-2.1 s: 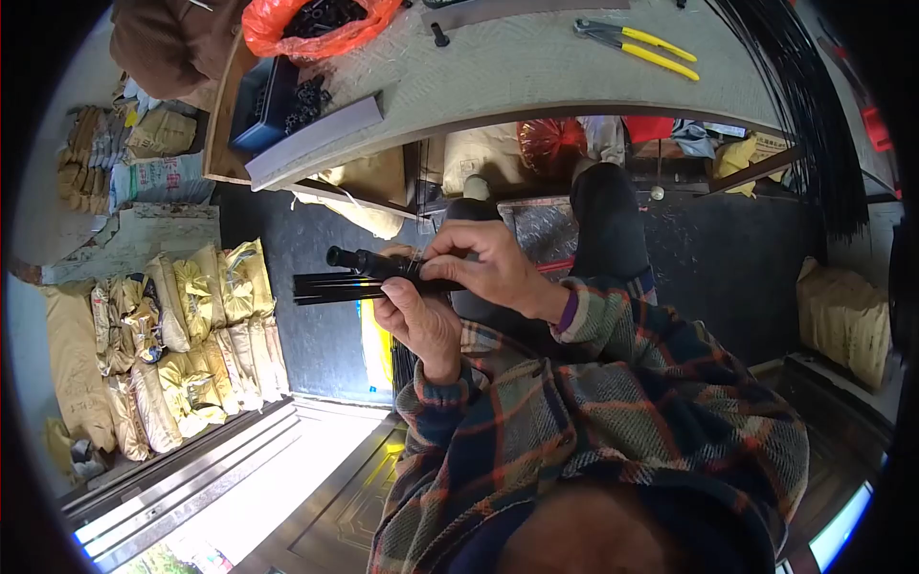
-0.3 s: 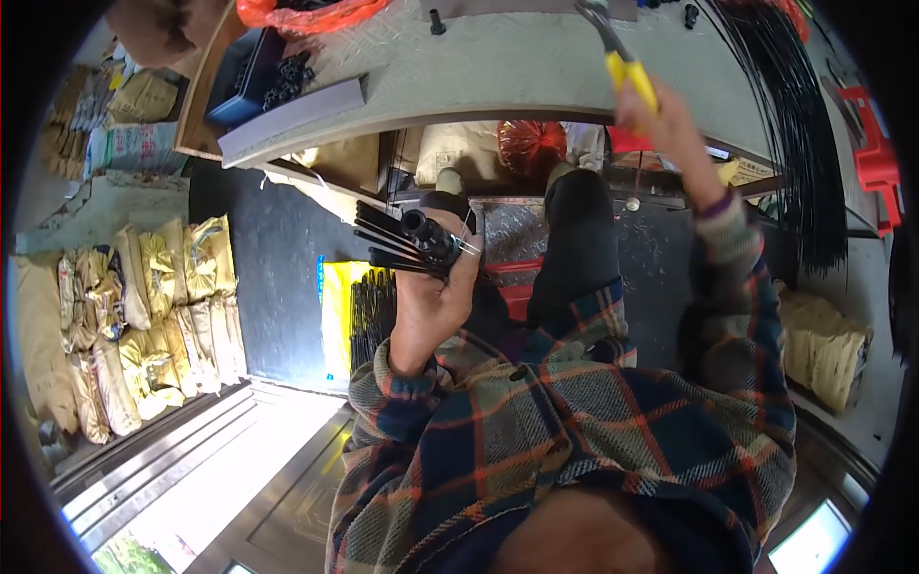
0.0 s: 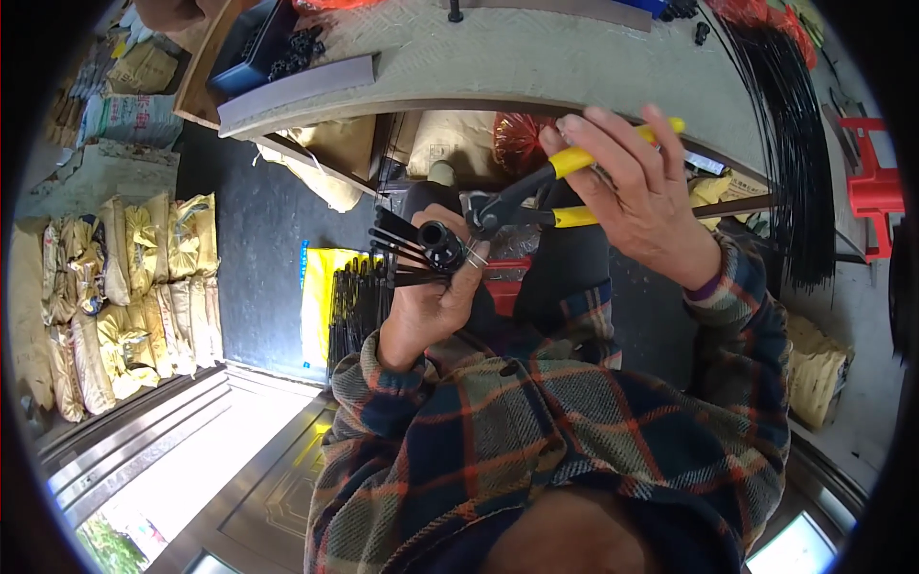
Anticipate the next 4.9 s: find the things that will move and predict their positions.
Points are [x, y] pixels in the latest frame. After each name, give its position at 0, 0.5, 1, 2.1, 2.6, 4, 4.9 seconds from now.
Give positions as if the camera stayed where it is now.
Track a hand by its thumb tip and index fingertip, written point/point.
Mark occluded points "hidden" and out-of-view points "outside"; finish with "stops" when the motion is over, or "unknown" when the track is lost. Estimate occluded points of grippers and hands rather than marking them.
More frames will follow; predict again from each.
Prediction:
yellow-handled end-cutting pliers: [554, 189] [532, 238] [575, 290] [559, 274] [515, 253] [483, 227] [523, 280]
black umbrella rib bundle with runner: [435, 258] [426, 259] [453, 296] [447, 312] [407, 294] [372, 272] [378, 307]
left hand: [482, 245]/[467, 242] [468, 259]/[447, 244] [495, 319]/[492, 221] [514, 347]/[504, 267] [478, 321]/[427, 208] [425, 255]/[370, 194] [426, 336]/[435, 262]
right hand: [581, 177]/[560, 157] [556, 198]/[553, 196] [620, 303]/[585, 281] [588, 305]/[569, 273] [514, 306]/[499, 284] [500, 230]/[485, 201] [562, 335]/[507, 277]

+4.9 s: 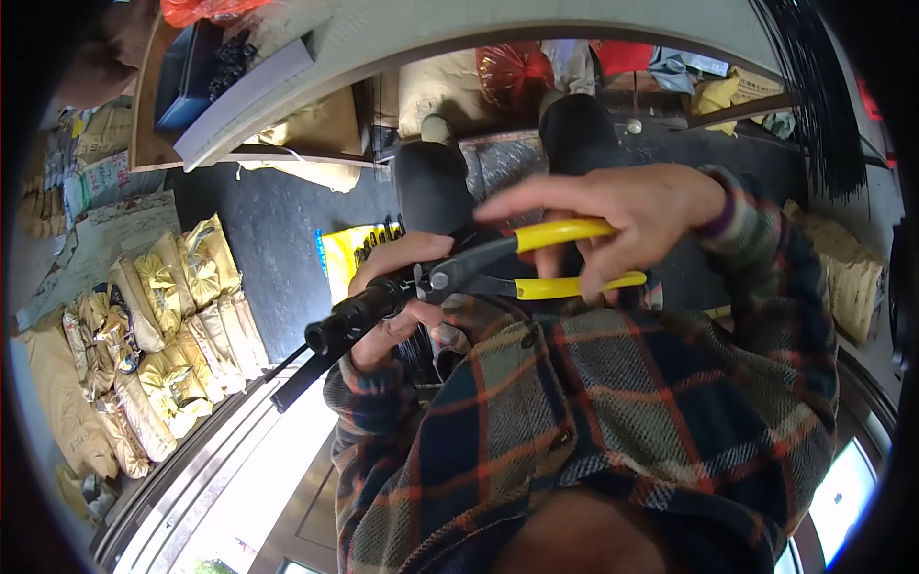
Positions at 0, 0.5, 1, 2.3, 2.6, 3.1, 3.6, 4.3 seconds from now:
yellow-handled end-cutting pliers: [517, 263] [485, 205] [505, 243] [466, 116] outside outside outside outside
black umbrella rib bundle with runner: [376, 306] [369, 277] [377, 237] [369, 217] [383, 199] [375, 193] [375, 201] [358, 250]
left hand: [434, 328]/[430, 238] [426, 270]/[411, 211] [330, 255]/[436, 188] [312, 229]/[368, 174] [365, 193]/[418, 160] [367, 181]/[415, 156] [360, 191]/[406, 163] [325, 250]/[367, 203]
right hand: [588, 302]/[513, 240] [546, 195]/[516, 179] [553, 250]/[567, 284] [488, 158]/[498, 129] outside outside outside outside

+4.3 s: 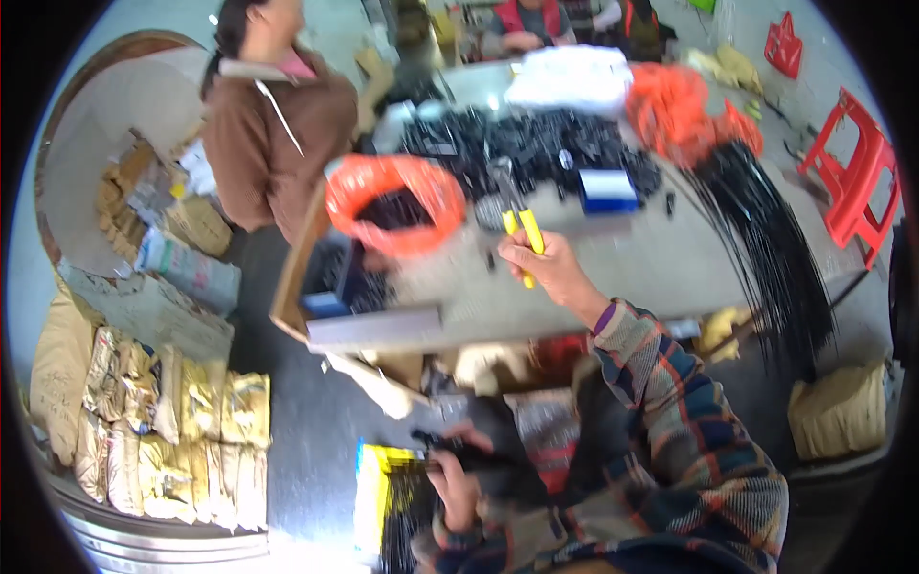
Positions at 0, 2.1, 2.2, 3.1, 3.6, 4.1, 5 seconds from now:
yellow-handled end-cutting pliers: [518, 218] [581, 435] [566, 426] [554, 425] [551, 427] [571, 445] [596, 274]
black umbrella rib bundle with runner: [452, 453] [511, 477] [499, 468] [484, 466] [483, 460] [490, 477] [511, 425]
left hand: [436, 447]/[461, 426] [515, 472]/[522, 453] [509, 469]/[516, 451] [480, 475]/[501, 429] [482, 464]/[497, 423] [482, 485]/[509, 454] [375, 428]/[399, 421]
right hand: [503, 252]/[504, 256] [531, 468]/[537, 465] [524, 462]/[530, 460] [581, 410]/[567, 394] [579, 423]/[564, 411] [602, 452]/[585, 443] [595, 400]/[561, 361]

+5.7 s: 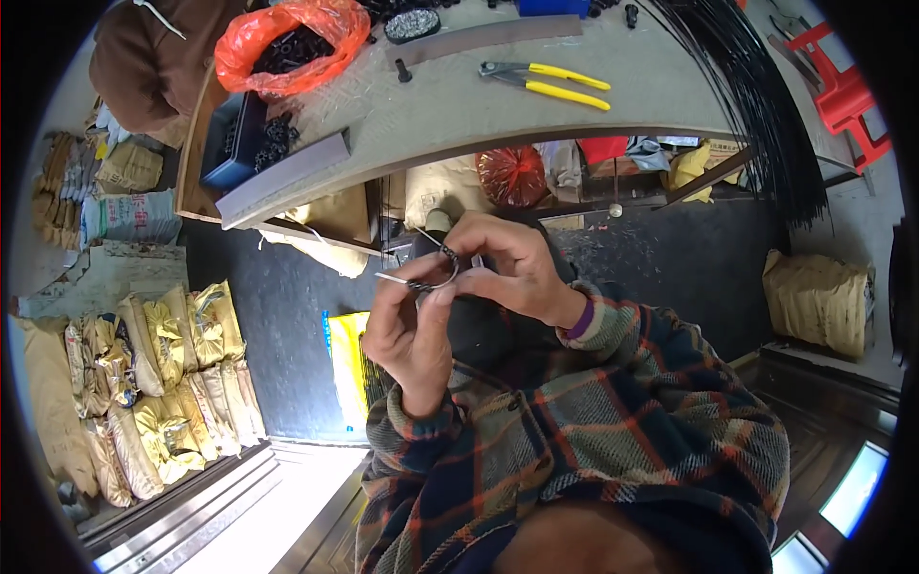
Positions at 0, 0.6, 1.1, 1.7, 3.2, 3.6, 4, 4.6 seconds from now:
black umbrella rib bundle with runner: [438, 280] [433, 279] [429, 255] [505, 247] [453, 278] [443, 316] [438, 336] [444, 303]
black plastic notched cap: hidden hidden [386, 186] [488, 193] [442, 264] [440, 310] [429, 330] [427, 298]
left hand: [450, 291]/[427, 268] [443, 284]/[444, 263] [445, 248]/[415, 217] [508, 227]/[484, 200] [431, 286]/[426, 255] [435, 323]/[439, 297] [428, 347]/[431, 321] [434, 313]/[410, 277]
right hand: [460, 294]/[454, 261] [318, 122]/[316, 107] [399, 195]/[382, 166] [508, 194]/[499, 182] [465, 292]/[475, 267] [453, 333]/[454, 297] [460, 334]/[446, 309] [442, 308]/[442, 273]

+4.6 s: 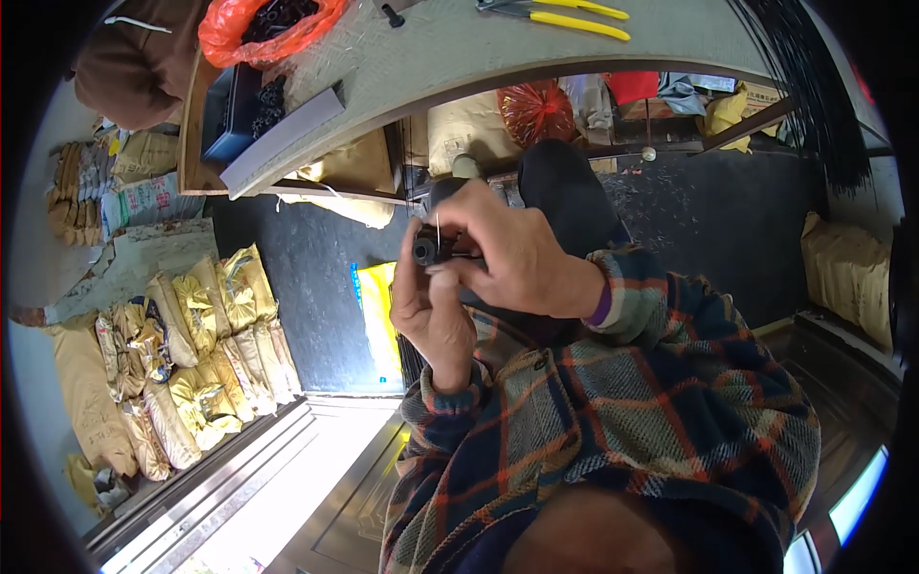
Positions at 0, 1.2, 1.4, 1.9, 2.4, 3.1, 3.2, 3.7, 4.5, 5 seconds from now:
yellow-handled end-cutting pliers: [543, 11] [543, 11] [543, 11] [536, 27] [519, 159] [513, 185] [516, 172] [593, 267] [619, 277] [610, 273]
black umbrella rib bundle with runner: [445, 255] [476, 285] [423, 282] [437, 269] [429, 272] [428, 268] [433, 263] [485, 311] [517, 308] [506, 301]
black plastic notched cap: [427, 251] [449, 289] [405, 280] [427, 265] [417, 268] [418, 262] [423, 258] [476, 316] [506, 310] [497, 302]
left hand: [435, 267]/[409, 229] [497, 301]/[472, 259] [443, 310]/[453, 237] [409, 295]/[480, 255] [375, 304]/[460, 255] [383, 287]/[457, 230] [391, 279]/[458, 228] [521, 378]/[499, 239] [553, 360]/[555, 270] [548, 359]/[552, 264]
right hand: [443, 261]/[438, 223] [487, 268]/[468, 261] [545, 47]/[547, 30] [534, 86]/[521, 90] [522, 205]/[500, 174] [503, 123]/[440, 125] [505, 103]/[444, 103] [656, 311]/[617, 248] [668, 291]/[637, 249] [675, 310]/[629, 259]

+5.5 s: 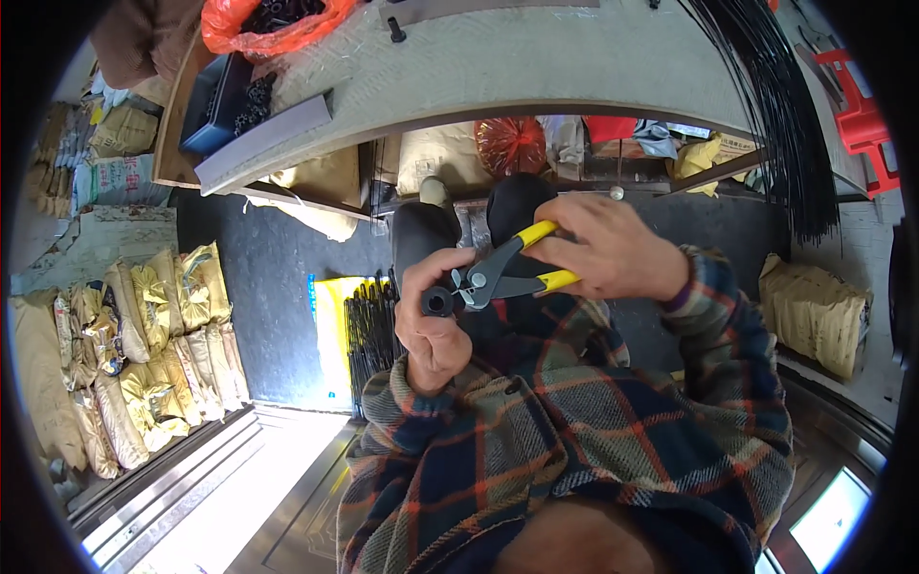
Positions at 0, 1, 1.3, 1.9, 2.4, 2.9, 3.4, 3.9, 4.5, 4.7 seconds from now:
yellow-handled end-cutting pliers: [527, 261] outside outside [478, 199] [549, 249] [537, 254] [517, 261] [509, 246] [560, 276] [566, 276]
black umbrella rib bundle with runner: [447, 303] [394, 242] [386, 258] [426, 288] [459, 320] [444, 325] [410, 318] [410, 310] [430, 308] [439, 310]
black plastic notched cap: [437, 303] [388, 244] [380, 259] [417, 285] [453, 317] [435, 324] [403, 317] [400, 309] [421, 307] [429, 310]
left hand: [430, 337]/[454, 247] [369, 251]/[421, 216] [359, 265]/[412, 229] [390, 304]/[449, 241] [426, 349]/[475, 285] [446, 353]/[455, 278] [389, 348]/[426, 273] [383, 344]/[428, 263] [391, 333]/[464, 266] [400, 339]/[472, 278]
right hand: [566, 270]/[535, 246] outside outside [462, 244]/[463, 219] [483, 326]/[484, 298] [453, 321]/[456, 304] [541, 245]/[532, 240] [542, 229]/[537, 207] [603, 297]/[566, 284] [620, 290]/[579, 278]

